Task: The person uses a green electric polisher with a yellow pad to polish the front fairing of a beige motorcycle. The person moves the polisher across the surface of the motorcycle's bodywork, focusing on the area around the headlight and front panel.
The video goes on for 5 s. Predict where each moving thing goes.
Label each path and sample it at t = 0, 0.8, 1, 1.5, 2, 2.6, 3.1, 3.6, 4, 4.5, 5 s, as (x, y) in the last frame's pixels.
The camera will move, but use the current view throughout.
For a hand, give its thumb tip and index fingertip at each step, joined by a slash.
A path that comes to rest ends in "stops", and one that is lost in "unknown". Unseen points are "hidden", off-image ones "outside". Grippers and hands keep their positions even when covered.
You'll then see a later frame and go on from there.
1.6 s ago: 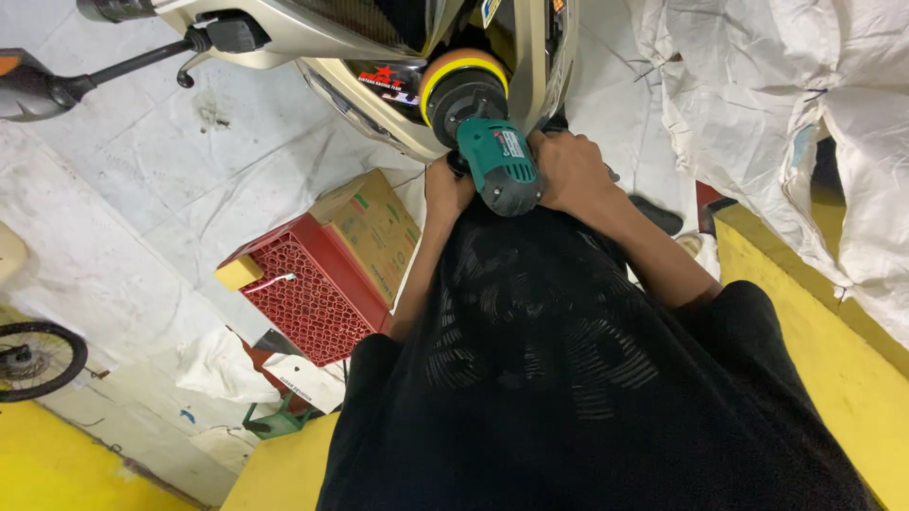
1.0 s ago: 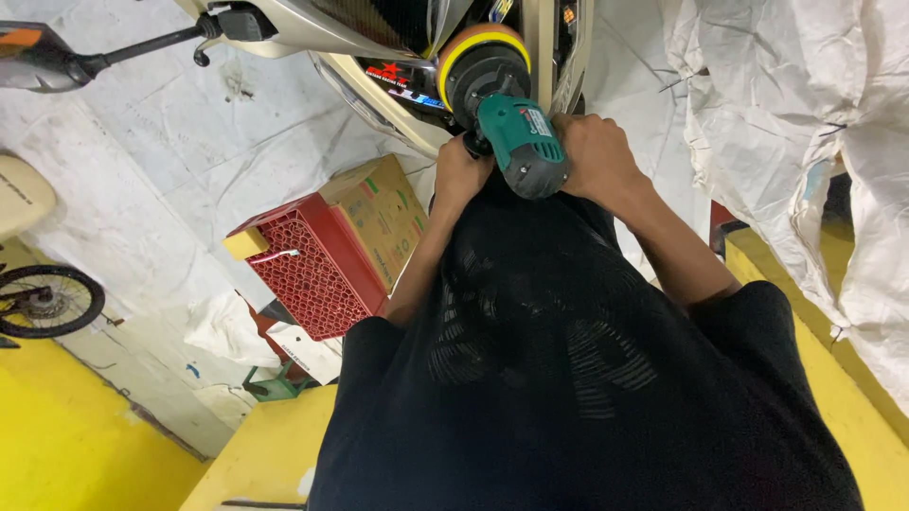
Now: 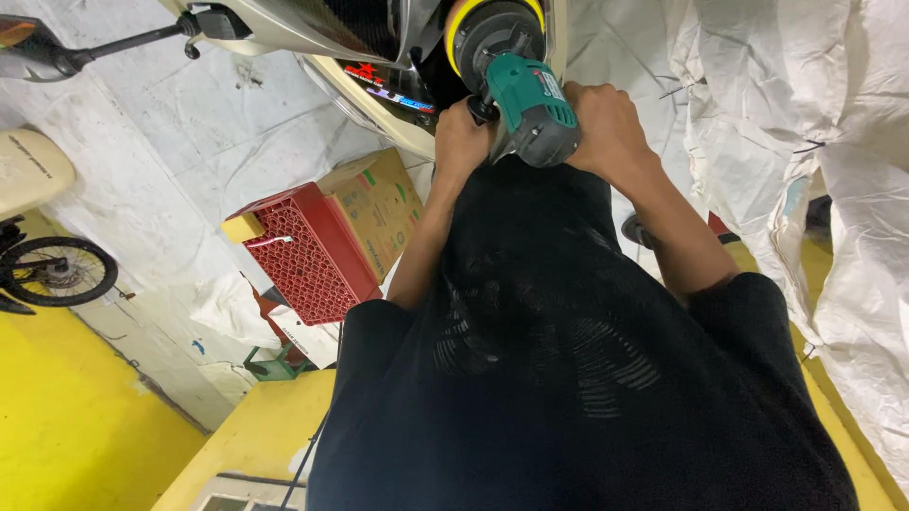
green electric polisher with yellow pad: (514, 78) (514, 79) (509, 84) (502, 93) (501, 108) (504, 134) (510, 143) (505, 134) (496, 132) (468, 130) (445, 122)
left hand: (492, 117)/(483, 113) (507, 121)/(495, 117) (501, 118)/(495, 131) (484, 128)/(483, 135) (481, 143)/(478, 142) (476, 164)/(475, 169) (477, 169)/(477, 176) (475, 165)/(476, 170) (474, 155)/(471, 164) (451, 148)/(438, 162) (429, 146)/(416, 162)
right hand: (550, 137)/(573, 118) (561, 126)/(579, 102) (559, 144)/(570, 108) (554, 158)/(553, 110) (540, 160)/(548, 141) (534, 171)/(545, 167) (529, 179)/(549, 170) (527, 178)/(550, 160) (513, 178)/(537, 161) (489, 180)/(511, 162) (471, 172)/(491, 158)

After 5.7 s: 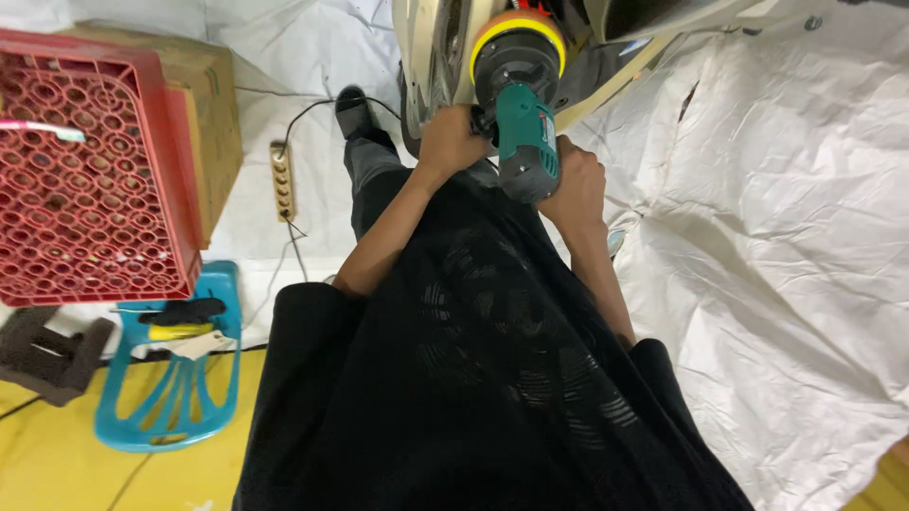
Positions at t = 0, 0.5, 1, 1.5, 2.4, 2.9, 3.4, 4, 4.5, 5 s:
green electric polisher with yellow pad: (520, 105) (530, 86) (532, 79) (532, 83) (543, 94) (521, 100) (500, 106) (493, 95) stops
left hand: (483, 129)/(473, 139) (490, 128)/(486, 121) (491, 122)/(484, 113) (485, 112)/(481, 101) (488, 104)/(485, 67) unknown
right hand: (536, 165)/(552, 163) (542, 156)/(559, 148) (543, 148)/(555, 140) (541, 141)/(564, 137) (541, 137)/(558, 121) unknown

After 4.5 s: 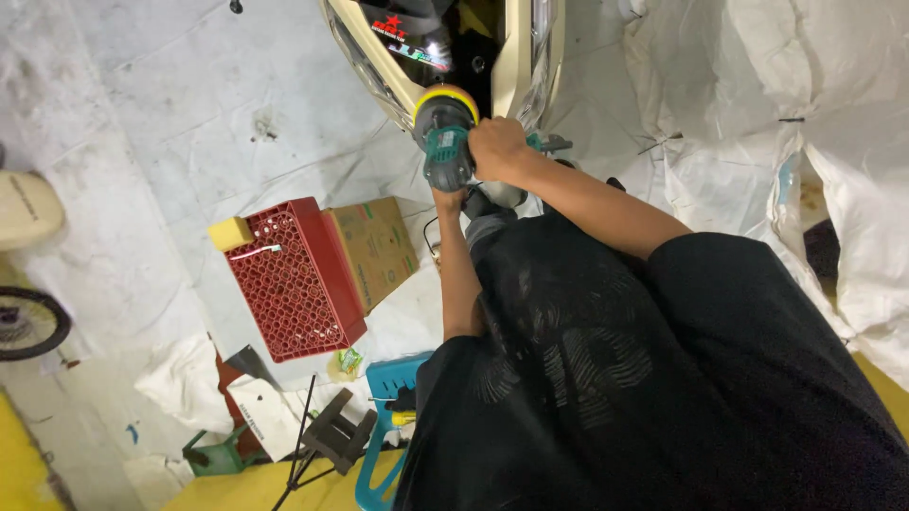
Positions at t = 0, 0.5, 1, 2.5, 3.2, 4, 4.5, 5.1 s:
green electric polisher with yellow pad: (446, 138) (465, 140) (484, 147) (473, 90) (459, 64) (462, 73) (468, 73) (477, 78)
left hand: (472, 159)/(466, 166) (477, 162)/(473, 171) (479, 178)/(476, 184) (455, 128)/(450, 127) (444, 109)/(439, 108) (449, 121)/(440, 121) (455, 120)/(444, 120) (467, 119)/(449, 124)
right hand: (484, 168)/(489, 151) (498, 169)/(506, 156) (517, 182)/(529, 166) (497, 144)/(514, 130) (488, 115)/(509, 101) (496, 119)/(513, 110) (503, 119)/(522, 107) (516, 119)/(533, 107)

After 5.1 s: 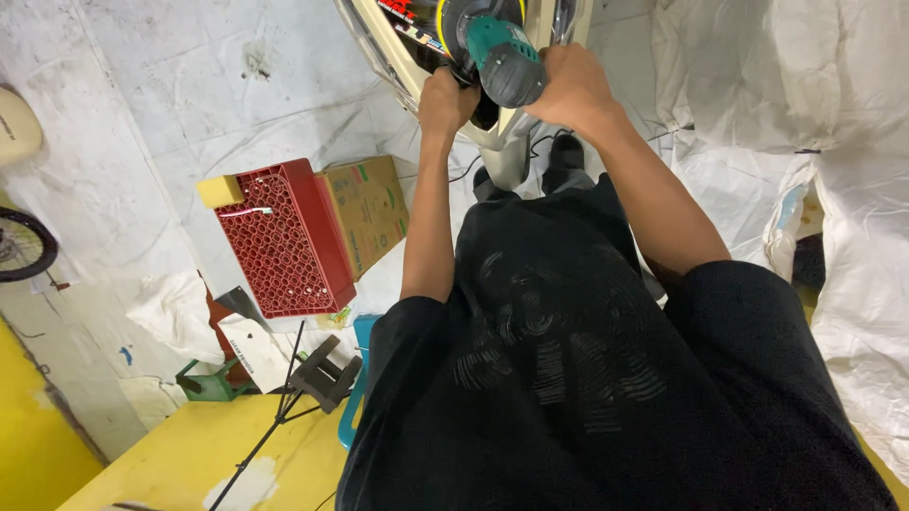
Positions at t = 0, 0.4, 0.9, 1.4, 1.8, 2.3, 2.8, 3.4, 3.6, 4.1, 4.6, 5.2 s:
green electric polisher with yellow pad: (491, 38) (495, 40) (501, 38) (492, 42) (484, 53) (483, 63) (475, 59) (465, 65) (460, 60) (455, 57) (458, 73) (471, 84)
left hand: (476, 83)/(456, 84) (480, 83)/(462, 84) (478, 88)/(461, 81) (479, 85)/(458, 87) (471, 98)/(456, 94) (467, 103)/(456, 103) (458, 98)/(452, 99) (447, 106)/(446, 105) (446, 100)/(443, 102) (447, 93)/(441, 99) (451, 110)/(445, 116) (465, 123)/(454, 123)
right hand: (525, 96)/(546, 84) (528, 93)/(553, 74) (538, 92)/(553, 74) (532, 90)/(551, 79) (516, 101)/(541, 90) (510, 116)/(535, 105) (498, 113)/(526, 99) (485, 119)/(516, 106) (483, 116)/(511, 103) (486, 113)/(511, 100) (477, 127)/(509, 112) (491, 135)/(518, 119)

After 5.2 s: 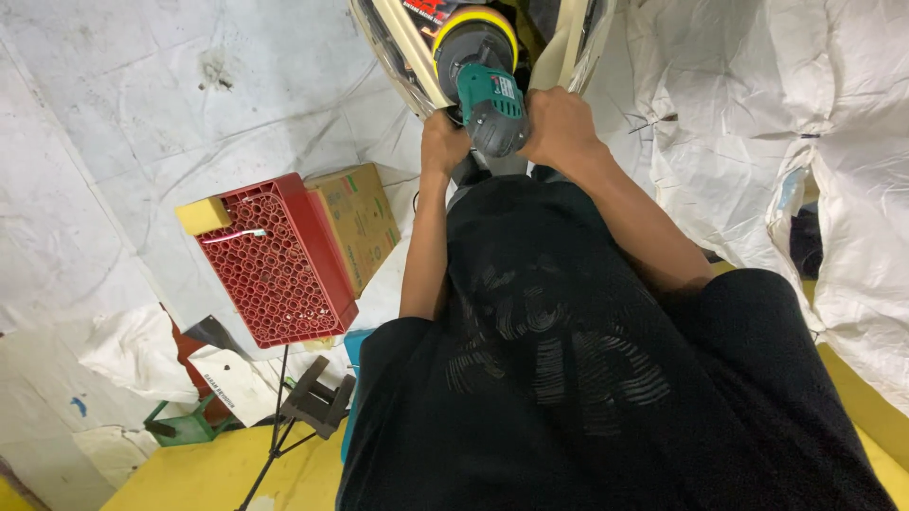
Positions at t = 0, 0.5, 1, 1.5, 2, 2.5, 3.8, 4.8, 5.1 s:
green electric polisher with yellow pad: (481, 82) (500, 100) (509, 112) (506, 106) (503, 83) (509, 60) (517, 32) stops
left hand: (472, 123)/(459, 123) (482, 127)/(477, 137) (487, 143)/(483, 148) (482, 137)/(480, 140) (482, 112)/(479, 117) (491, 90)/(474, 94) (495, 69)/(475, 70) (493, 70)/(472, 76) (494, 72)/(473, 78)
right hand: (512, 134)/(537, 117) (534, 153)/(551, 129) (549, 162)/(559, 134) (543, 138)/(561, 135) (537, 131)/(550, 114) (536, 107)/(553, 96) (540, 85)/(562, 70) stops

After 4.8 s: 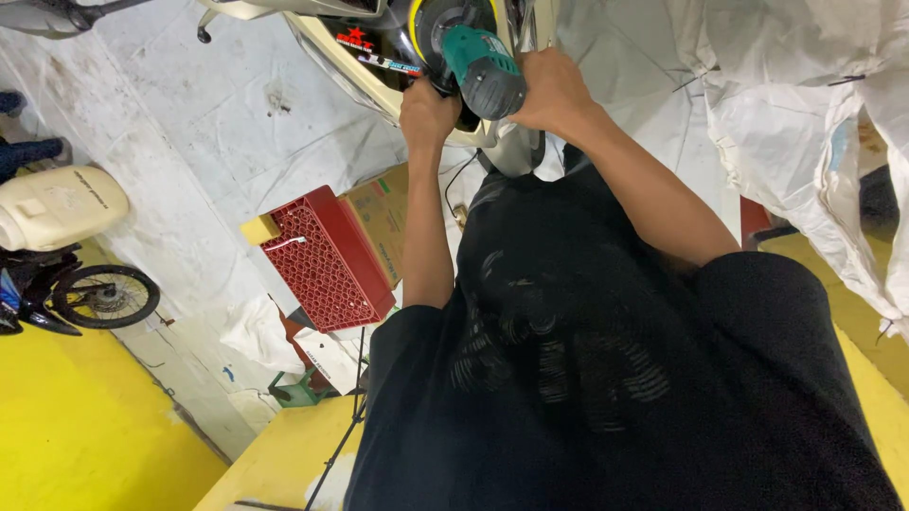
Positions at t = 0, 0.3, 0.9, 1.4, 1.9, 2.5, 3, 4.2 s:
green electric polisher with yellow pad: (467, 45) (465, 51) (461, 60) (462, 66) (463, 79) (475, 87) (481, 91) (485, 97)
left hand: (455, 88)/(438, 95) (455, 91)/(439, 97) (451, 96)/(437, 106) (458, 102)/(438, 104) (453, 113)/(452, 124) (469, 119)/(471, 128) (478, 121)/(477, 129) (486, 131)/(483, 143)
right hand: (499, 101)/(518, 81) (497, 108)/(519, 86) (496, 113)/(520, 92) (492, 120)/(521, 94) (504, 126)/(526, 95) (512, 127)/(536, 97) (521, 139)/(541, 100) (484, 157)/(499, 96)

